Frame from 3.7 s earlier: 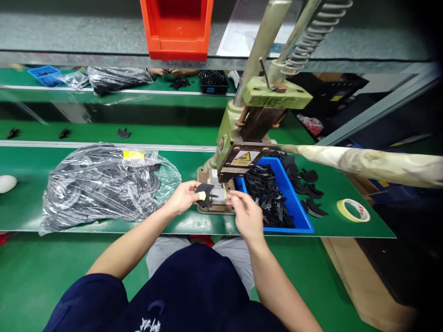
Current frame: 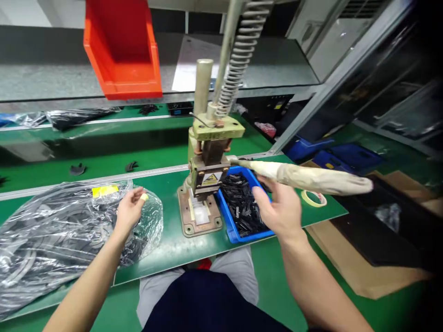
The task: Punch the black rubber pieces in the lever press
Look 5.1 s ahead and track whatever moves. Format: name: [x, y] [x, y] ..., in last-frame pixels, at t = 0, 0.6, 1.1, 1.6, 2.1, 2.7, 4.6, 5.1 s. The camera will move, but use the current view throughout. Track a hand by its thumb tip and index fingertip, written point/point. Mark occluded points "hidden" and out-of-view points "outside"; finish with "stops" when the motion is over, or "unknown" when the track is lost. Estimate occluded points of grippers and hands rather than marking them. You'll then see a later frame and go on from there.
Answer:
tape-wrapped press lever: [301, 177] [301, 177] [301, 177] [301, 177] [301, 177] [301, 177] [254, 210] [251, 205]
small black strip: hidden hidden [230, 226] [207, 239] [205, 243] [205, 249] hidden hidden
left hand: [146, 194]/[143, 188] [173, 218]/[167, 211] [205, 231]/[207, 224] [200, 244]/[204, 241] [195, 245]/[201, 242] [197, 248]/[205, 244] [179, 212]/[187, 209] [135, 223]/[132, 221]
right hand: [254, 191]/[256, 174] [239, 203]/[241, 198] [231, 219]/[231, 222] [211, 246]/[209, 239] [208, 246]/[209, 241] [206, 244]/[205, 241] [260, 253]/[264, 254] [264, 257]/[265, 263]

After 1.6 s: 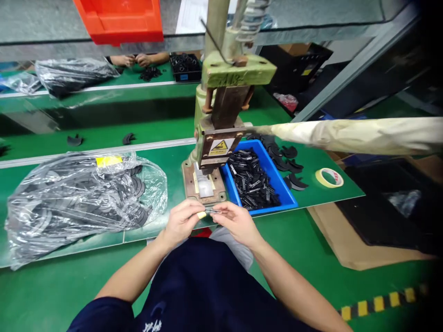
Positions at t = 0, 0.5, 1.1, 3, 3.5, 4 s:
tape-wrapped press lever: [353, 135] [353, 135] [353, 135] [263, 184] [260, 179] [258, 179]
left hand: [203, 214]/[207, 212] [198, 215]/[203, 212] [199, 217]/[207, 214] [183, 185]/[191, 182] [139, 193]/[137, 192] [126, 187]/[128, 184]
right hand: [213, 216]/[212, 210] [210, 217]/[211, 212] [209, 215]/[208, 212] [266, 225]/[270, 227] [269, 228]/[268, 234] [269, 227]/[268, 234]

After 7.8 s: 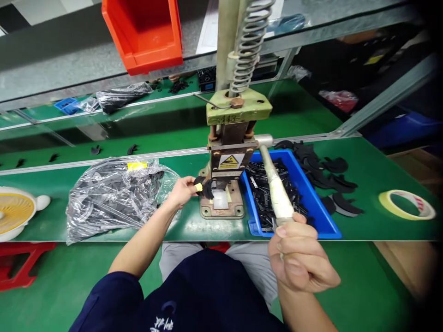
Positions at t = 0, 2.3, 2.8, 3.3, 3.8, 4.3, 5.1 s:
tape-wrapped press lever: [281, 203] [283, 203] [384, 160] [369, 157] stops
curved black rubber piece: [204, 187] [214, 191] [199, 199] [193, 217] [208, 221] [199, 212] [165, 164]
left hand: [207, 187]/[199, 185] [210, 190]/[205, 186] [210, 192]/[199, 189] [206, 210]/[207, 203] [218, 215]/[212, 212] [205, 214]/[201, 206] [172, 171]/[171, 168]
right hand: [288, 255]/[283, 262] [296, 264]/[289, 260] [307, 191]/[433, 138] [216, 211]/[214, 201] [223, 211]/[221, 208] [232, 206]/[231, 196] [261, 203]/[261, 199]

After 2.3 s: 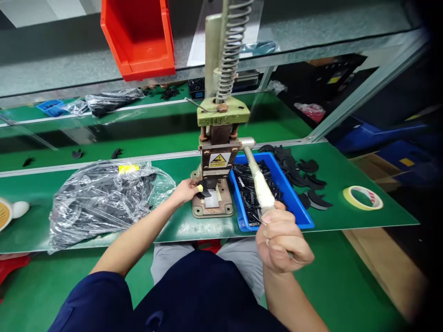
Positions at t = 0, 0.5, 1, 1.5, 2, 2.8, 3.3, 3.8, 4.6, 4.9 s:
tape-wrapped press lever: [264, 196] [329, 153] [322, 153] stops
curved black rubber piece: [206, 189] [189, 196] [182, 210] [197, 214] [188, 205] [154, 164] [143, 147] [132, 148] [143, 147] [143, 147]
small black strip: hidden hidden hidden hidden hidden hidden hidden [256, 196] [211, 220] [209, 224]
left hand: [202, 190]/[197, 187] [202, 191]/[191, 188] [198, 207]/[199, 201] [209, 212]/[204, 210] [197, 211]/[194, 203] [165, 172]/[164, 169] [150, 153]/[149, 151] [145, 154]/[144, 150] [202, 224]/[205, 224] [201, 226]/[205, 226]
right hand: [274, 244]/[269, 243] [277, 176]/[345, 134] [207, 207]/[206, 199] [213, 207]/[212, 206] [221, 203]/[221, 194] [248, 201]/[248, 198] [248, 201]/[254, 196] [255, 196]/[263, 194] [214, 225]/[214, 217] [212, 229]/[213, 225]

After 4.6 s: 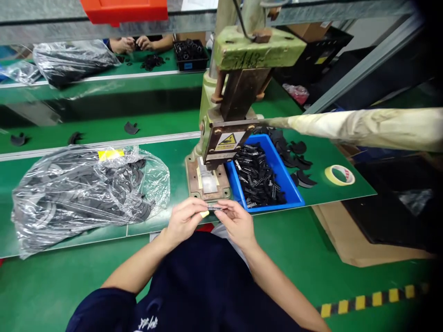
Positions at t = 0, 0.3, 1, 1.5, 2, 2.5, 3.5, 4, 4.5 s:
tape-wrapped press lever: [356, 126] [356, 126] [356, 126] [356, 126] [356, 126] [392, 129] hidden hidden [270, 175]
left hand: [206, 212]/[209, 212] [204, 214]/[209, 214] [206, 216]/[210, 211] [204, 203]/[207, 203] [198, 175]/[203, 175] [195, 178]/[205, 175] [132, 184]/[129, 177] [138, 164]/[131, 159] [141, 178]/[144, 176]
right hand: [216, 212]/[216, 204] [215, 216]/[215, 211] [216, 211]/[212, 212] [221, 207]/[217, 211] [241, 210]/[238, 216] unknown

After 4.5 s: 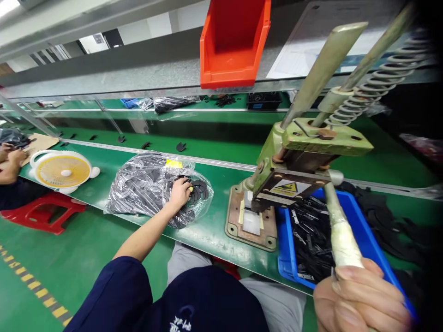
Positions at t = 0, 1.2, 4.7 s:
curved black rubber piece: [190, 187] [217, 207] [251, 204]
left hand: [189, 188]/[192, 187] [208, 207]/[217, 208] [248, 208]/[241, 203]
right hand: [333, 299]/[351, 314] [340, 296]/[344, 310] [342, 297]/[347, 312]

